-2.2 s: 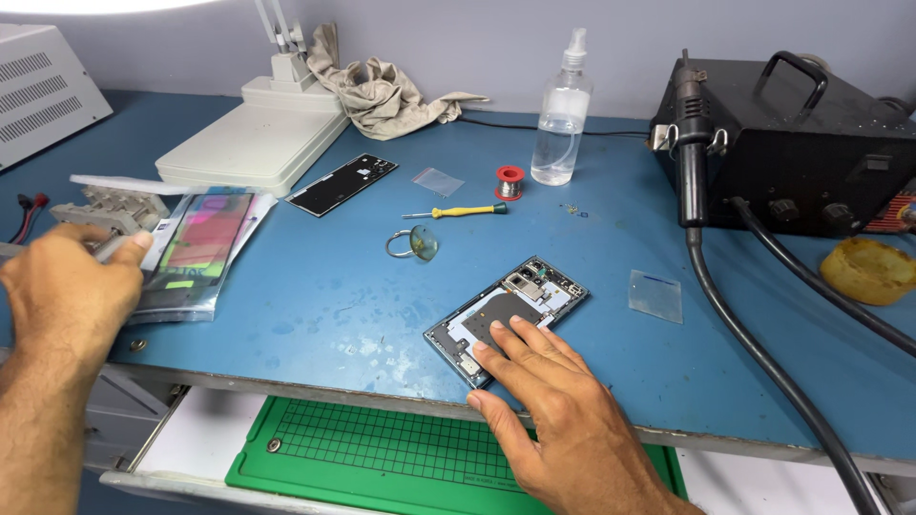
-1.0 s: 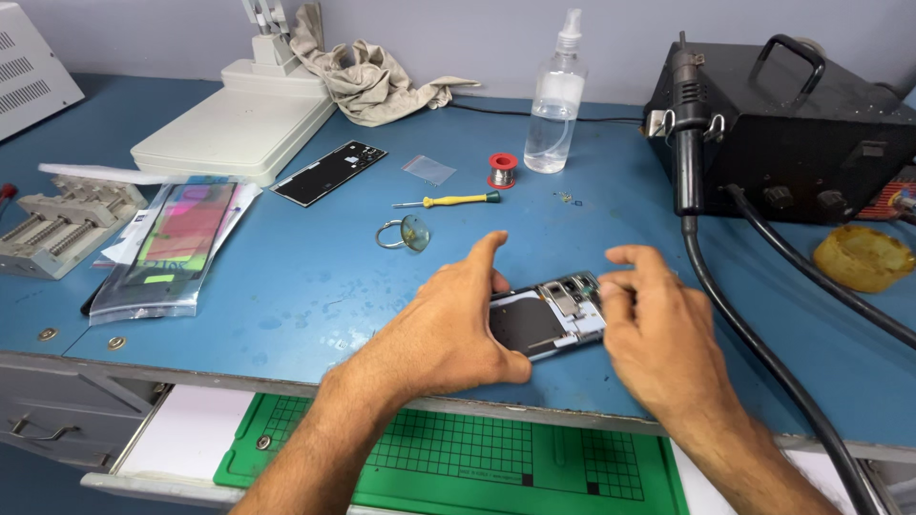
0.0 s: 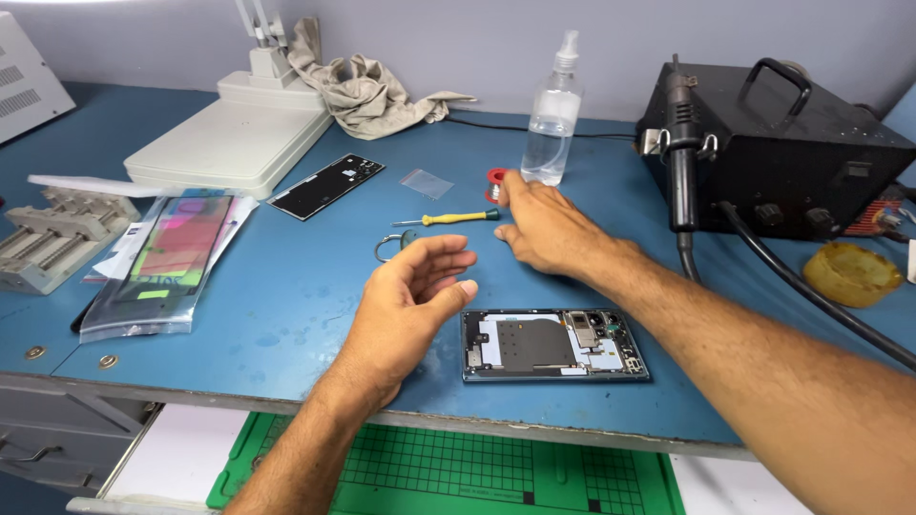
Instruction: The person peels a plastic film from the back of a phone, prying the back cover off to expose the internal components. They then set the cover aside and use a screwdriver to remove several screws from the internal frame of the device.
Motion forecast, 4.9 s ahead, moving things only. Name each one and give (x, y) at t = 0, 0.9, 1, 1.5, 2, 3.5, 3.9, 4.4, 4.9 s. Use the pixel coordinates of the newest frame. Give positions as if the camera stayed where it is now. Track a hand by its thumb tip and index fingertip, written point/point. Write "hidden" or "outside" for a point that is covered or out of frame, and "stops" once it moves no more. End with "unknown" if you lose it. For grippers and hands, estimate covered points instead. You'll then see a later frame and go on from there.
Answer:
opened smartphone with exposed internals: (554, 345) (554, 345) (554, 345) (554, 345) (558, 342) (520, 332) stops
yellow screwdriver with green cap: (455, 217) (698, 138) (702, 177) (709, 253) (673, 254) (649, 259) (637, 256) (637, 255) (616, 253)
left hand: (471, 287)/(468, 247) (472, 279)/(478, 255) (499, 287)/(505, 258) (499, 323)/(491, 262) (511, 337)/(504, 265) (510, 307)/(478, 235) (453, 314)/(442, 275) (450, 380)/(446, 257) (446, 375)/(445, 252)
right hand: (498, 231)/(505, 202) (777, 154)/(758, 151) (787, 181)/(770, 176) (721, 214)/(742, 175) (677, 242)/(705, 175) (656, 243)/(673, 181) (643, 241)/(656, 181) (642, 242)/(656, 185) (598, 260)/(604, 205)

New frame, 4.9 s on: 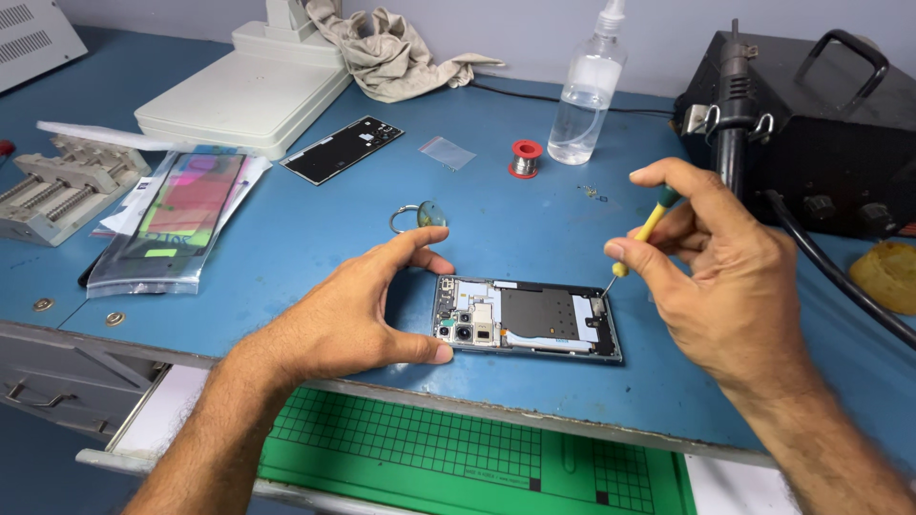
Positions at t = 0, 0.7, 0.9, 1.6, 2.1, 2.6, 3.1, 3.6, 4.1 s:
yellow screwdriver with green cap: (641, 237) (641, 230) (633, 233) (644, 232) (649, 236) (648, 231) (662, 232) (695, 225) (679, 211)
left hand: (445, 362)/(447, 229) (447, 359)/(449, 234) (469, 337)/(456, 223) (594, 297)/(604, 270) (591, 318)/(597, 288) (595, 315)/(601, 288) (574, 267)/(575, 253) (430, 229)/(435, 211) (584, 264)/(574, 250)
right hand: (615, 244)/(626, 183) (640, 231)/(635, 163) (636, 231)/(629, 166) (628, 231)/(634, 163) (642, 231)/(644, 167) (651, 226)/(650, 161) (669, 237)/(678, 142) (707, 226)/(746, 146) (689, 209)/(736, 143)

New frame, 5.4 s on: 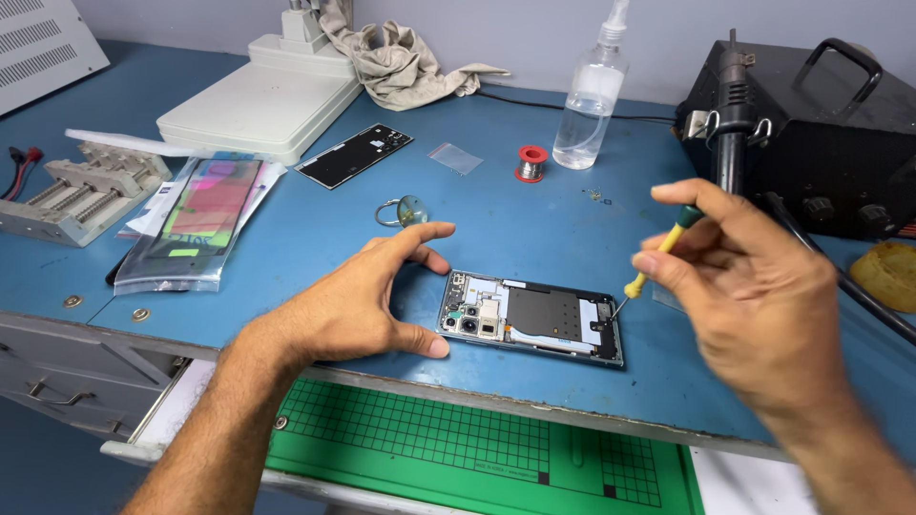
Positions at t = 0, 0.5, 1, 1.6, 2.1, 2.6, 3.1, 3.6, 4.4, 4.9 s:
yellow screwdriver with green cap: (657, 257) (653, 255) (662, 253) (654, 258) (659, 260) (653, 257) (650, 254) (647, 249) (659, 220) (618, 202)
left hand: (446, 363)/(455, 221) (444, 358)/(454, 229) (446, 357)/(456, 227) (445, 356)/(453, 228) (442, 355)/(450, 229) (434, 355)/(447, 230) (436, 360)/(448, 230) (436, 363)/(448, 232) (453, 333)/(452, 228) (517, 246)/(512, 236)
right hand: (644, 260)/(655, 196) (653, 266)/(652, 200) (666, 250)/(663, 189) (656, 250)/(653, 188) (647, 263)/(650, 198) (638, 263)/(646, 186) (641, 252)/(645, 184) (640, 250)/(643, 182) (665, 222)/(705, 166) (628, 201)/(664, 157)

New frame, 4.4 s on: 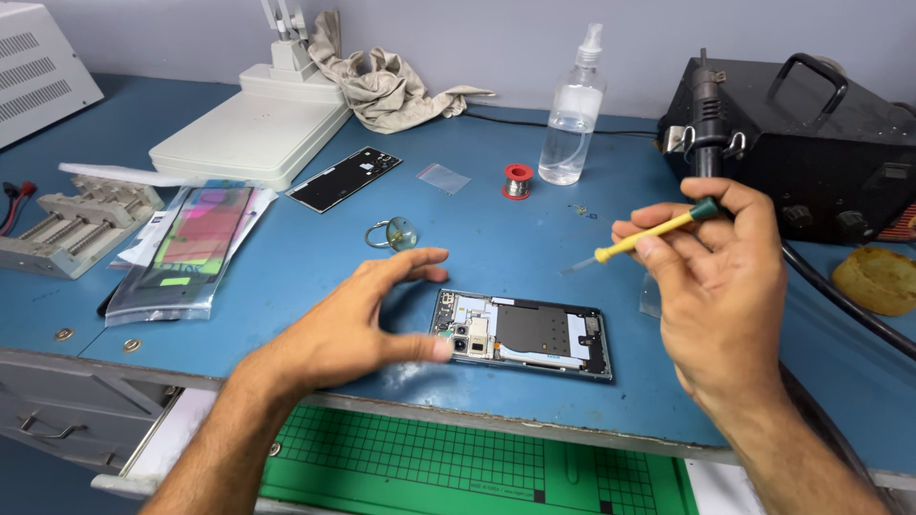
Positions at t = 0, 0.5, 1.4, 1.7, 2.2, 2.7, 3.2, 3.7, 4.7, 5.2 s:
yellow screwdriver with green cap: (641, 236) (602, 221) (633, 254) (625, 256) (611, 259) (599, 258) (607, 252) (611, 251) (605, 247) (626, 255)
left hand: (448, 355)/(443, 251) (507, 266)/(502, 256) (422, 247)/(430, 233) (427, 254)/(433, 241) (438, 264)/(439, 258) (442, 269)/(442, 263) (439, 271)/(439, 266) stops
right hand: (648, 238)/(681, 183) (611, 219)/(643, 176) (635, 256)/(648, 190) (626, 258)/(636, 189) (598, 266)/(602, 201) (579, 265)/(572, 218) (612, 258)/(597, 197) (614, 250)/(605, 186) (603, 251)/(601, 186) (634, 258)/(635, 182)

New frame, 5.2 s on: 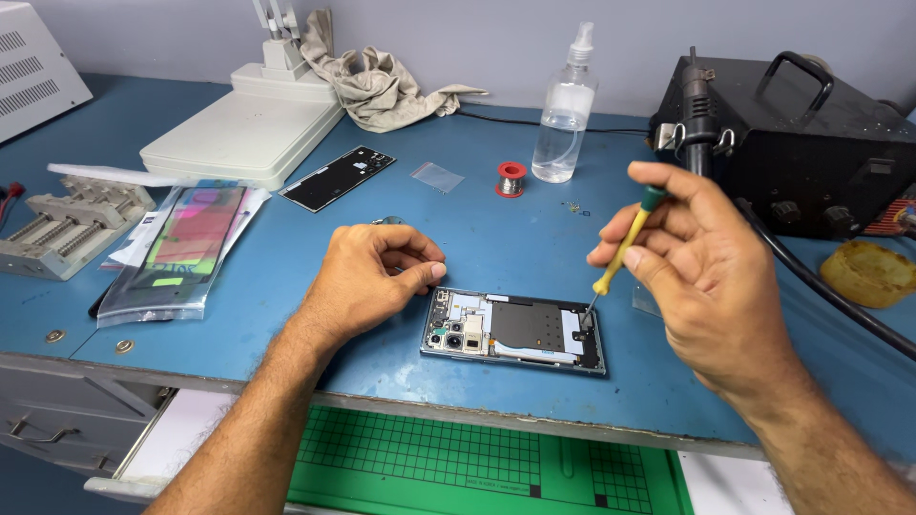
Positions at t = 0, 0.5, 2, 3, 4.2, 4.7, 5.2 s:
yellow screwdriver with green cap: (623, 248) (617, 262) (619, 269) (611, 265) (640, 237) (677, 251) (654, 291)
left hand: (437, 270)/(437, 261) (439, 269)/(437, 260) (440, 272)/(438, 264) (437, 272)/(435, 261) (544, 284)/(537, 272) (406, 223)/(429, 206) (363, 192)/(372, 183)
right hand: (630, 250)/(631, 175) (625, 266)/(622, 194) (604, 278)/(608, 207) (609, 274)/(607, 201) (656, 240)/(694, 189) (683, 256)/(727, 193) (656, 297)/(665, 220)

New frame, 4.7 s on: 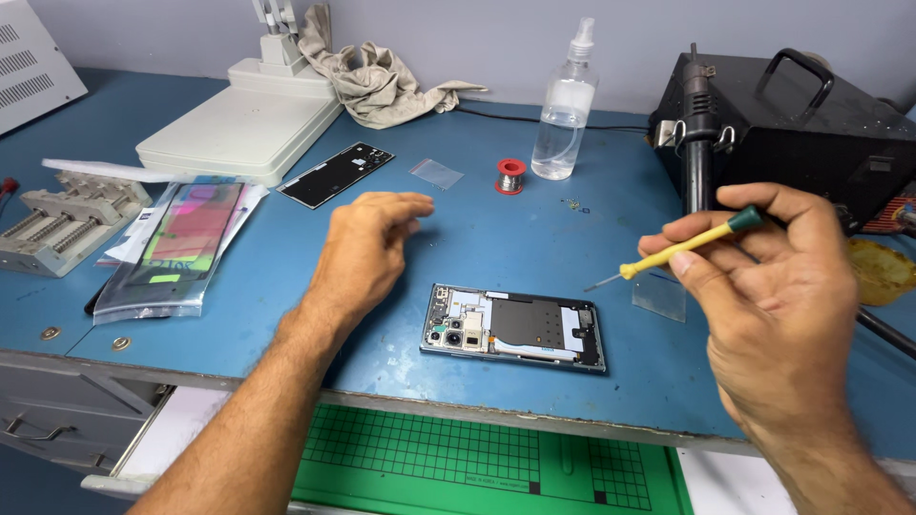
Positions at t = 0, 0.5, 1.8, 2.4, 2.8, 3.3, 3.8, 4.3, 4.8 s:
yellow screwdriver with green cap: (676, 250) (652, 290) (629, 304) (629, 303) (629, 294) (635, 293) (636, 293) (637, 281) (623, 243)
left hand: (405, 223)/(428, 206) (362, 192)/(371, 183) (357, 207)/(370, 194) (357, 207)/(368, 195) (360, 209)/(369, 197) (361, 212)/(370, 197) (364, 216)/(372, 199) (365, 215)/(372, 200) (493, 283)/(492, 235)
right hand: (682, 255)/(725, 192) (654, 296)/(663, 219) (624, 319)/(613, 249) (623, 311)/(614, 243) (629, 306)/(612, 232) (641, 302)/(627, 230) (642, 298)/(633, 229) (646, 291)/(643, 204) (644, 245)/(677, 215)

